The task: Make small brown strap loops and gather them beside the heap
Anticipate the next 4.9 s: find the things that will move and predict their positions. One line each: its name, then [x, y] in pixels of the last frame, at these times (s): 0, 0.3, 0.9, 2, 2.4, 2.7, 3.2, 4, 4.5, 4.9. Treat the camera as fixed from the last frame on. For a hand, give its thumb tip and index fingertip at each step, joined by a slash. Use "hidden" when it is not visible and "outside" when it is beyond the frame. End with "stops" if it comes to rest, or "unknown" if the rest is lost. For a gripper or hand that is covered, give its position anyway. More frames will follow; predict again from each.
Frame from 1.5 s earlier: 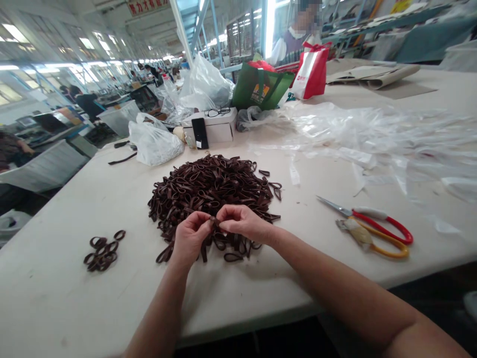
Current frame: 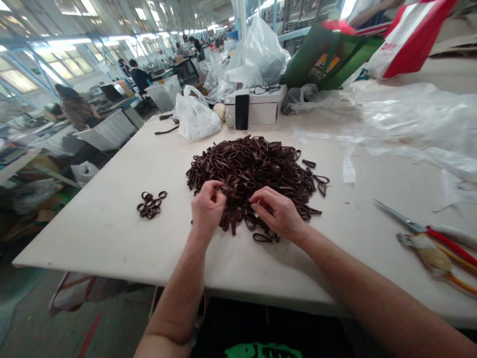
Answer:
small brown strap loop: [222, 190] [163, 196] [171, 199] stops
small brown strap loop: [199, 219] [199, 219] [200, 219] [250, 202] [256, 206] [249, 203] [252, 207] [187, 193] [173, 206] [173, 206]
left hand: [217, 193]/[219, 185] [164, 200]/[165, 195] [199, 221]/[196, 223] [254, 203]/[249, 208] [260, 214]/[251, 212] [245, 206]/[243, 207] [247, 210]/[249, 211] [182, 196]/[182, 193] [200, 221]/[196, 223] [213, 212]/[206, 216]
right hand: [255, 204]/[252, 205] [256, 203]/[252, 204] [254, 205]/[251, 206] [254, 209]/[250, 202] [260, 205]/[254, 205] [261, 208]/[259, 211] [259, 212]/[260, 213] [257, 203]/[252, 199] [257, 202]/[252, 201] [255, 205]/[249, 201]

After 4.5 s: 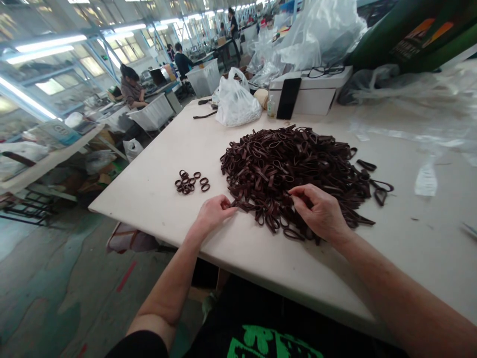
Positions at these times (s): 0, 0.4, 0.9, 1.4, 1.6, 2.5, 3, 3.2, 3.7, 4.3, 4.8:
small brown strap loop: [236, 205] [248, 203] [269, 191] [288, 203] [282, 200] [281, 206] [284, 204] [287, 203] [277, 202] [214, 187] [214, 187]
left hand: [230, 205]/[226, 206] [248, 198]/[239, 202] [276, 194]/[261, 198] [296, 212]/[285, 210] [284, 202]/[276, 202] [282, 201]/[277, 200] [279, 205]/[278, 202] [281, 207]/[281, 206] [267, 200]/[270, 196] [230, 204]/[233, 202] [262, 204]/[258, 201]
right hand: [295, 197]/[289, 196] [293, 200]/[287, 194] [298, 198]/[292, 184] [294, 202]/[286, 197] [293, 204]/[289, 204] [288, 213]/[286, 214] [293, 205]/[293, 207] [297, 206]/[291, 202] [288, 207]/[288, 206] [292, 203]/[286, 200] [289, 204]/[281, 192]

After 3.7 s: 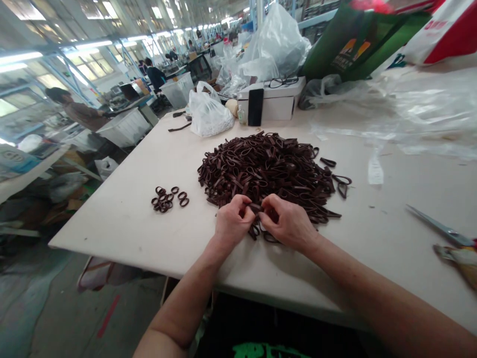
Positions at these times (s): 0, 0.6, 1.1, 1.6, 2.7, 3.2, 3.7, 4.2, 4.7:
small brown strap loop: [255, 208] [193, 200] stops
small brown strap loop: hidden hidden [241, 207] [263, 207] [263, 207] [260, 208] [190, 195] [181, 204] [181, 204]
small brown strap loop: hidden hidden hidden hidden hidden hidden hidden [222, 211] [250, 204]
left hand: [244, 208]/[247, 203] [209, 216]/[212, 214] [239, 213]/[236, 210] [266, 215]/[257, 216] [257, 212]/[256, 213] [252, 210]/[252, 206] [190, 198]/[191, 193] [223, 209]/[217, 214] [252, 202]/[247, 205]
right hand: [263, 212]/[264, 211] [267, 207]/[261, 205] [264, 209]/[255, 198] [270, 207]/[260, 203] [273, 209]/[268, 206] [269, 211]/[269, 210] [266, 208]/[262, 205] [265, 208]/[261, 207] [265, 206]/[258, 193]

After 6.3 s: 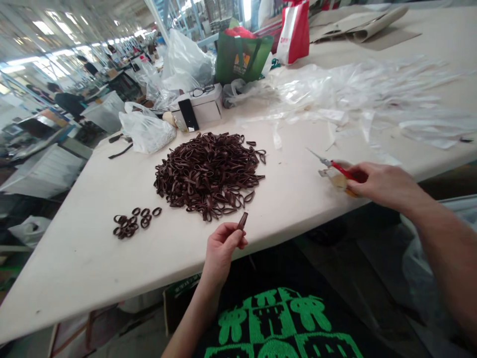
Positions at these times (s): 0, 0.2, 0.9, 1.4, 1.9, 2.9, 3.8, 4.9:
red and yellow handled scissors: [341, 172] [348, 201] [314, 248] [316, 245] [316, 248] [324, 168] [274, 151] [274, 151]
small brown strap loop: [242, 222] [250, 220] [276, 228] [278, 230] [278, 230] [243, 210] [216, 181] [214, 182]
left hand: [241, 230]/[241, 231] [250, 231]/[249, 231] [273, 239]/[275, 243] [276, 238]/[278, 242] [276, 239]/[277, 242] [244, 219]/[241, 218] [214, 185]/[214, 186] [209, 185]/[209, 185]
right hand: [334, 178]/[346, 177] [329, 210]/[333, 206] [306, 255]/[310, 241] [310, 248]/[315, 241] [312, 251]/[315, 245] [313, 166]/[307, 157] [220, 180]/[219, 183] [219, 183]/[221, 185]

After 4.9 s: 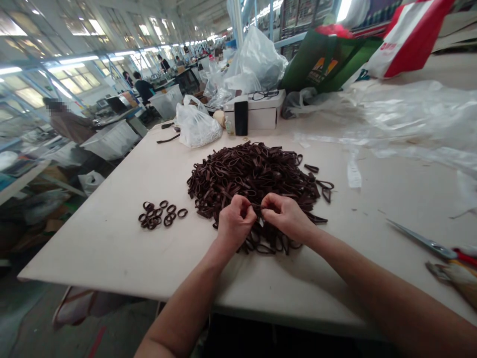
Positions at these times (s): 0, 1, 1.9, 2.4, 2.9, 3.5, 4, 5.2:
small brown strap loop: hidden [199, 209] [253, 212] [257, 214] [254, 214] [259, 213] [191, 206] hidden
small brown strap loop: hidden hidden [203, 223] [203, 223] [203, 223] [203, 223] [203, 223] [258, 212]
left hand: [248, 209]/[248, 209] [196, 215]/[201, 211] [254, 224]/[253, 222] [261, 217]/[256, 222] [249, 215]/[249, 213] [251, 215]/[252, 213] [191, 211]/[191, 208] [261, 223]/[258, 221]
right hand: [263, 212]/[265, 215] [257, 217]/[255, 218] [257, 221]/[250, 204] [258, 216]/[255, 211] [259, 218]/[260, 218] [266, 211]/[261, 208] [257, 216]/[253, 208] [264, 210]/[254, 206]

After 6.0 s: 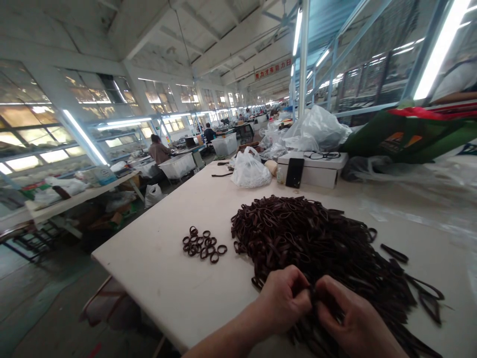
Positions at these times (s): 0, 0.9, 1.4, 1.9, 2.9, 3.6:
small brown strap loop: [313, 293] [259, 256] [220, 246] [213, 258] stops
small brown strap loop: hidden hidden hidden [253, 278] [314, 295] [331, 302]
left hand: [305, 295]/[306, 292] [253, 259]/[258, 254] [220, 245]/[223, 242] [248, 275]/[255, 271] [324, 300]/[322, 293] [332, 316]/[327, 309]
right hand: [319, 298]/[320, 305] [314, 292]/[314, 288] [315, 290]/[312, 289] [314, 293]/[309, 293] [310, 300]/[303, 280] [323, 292]/[320, 288]

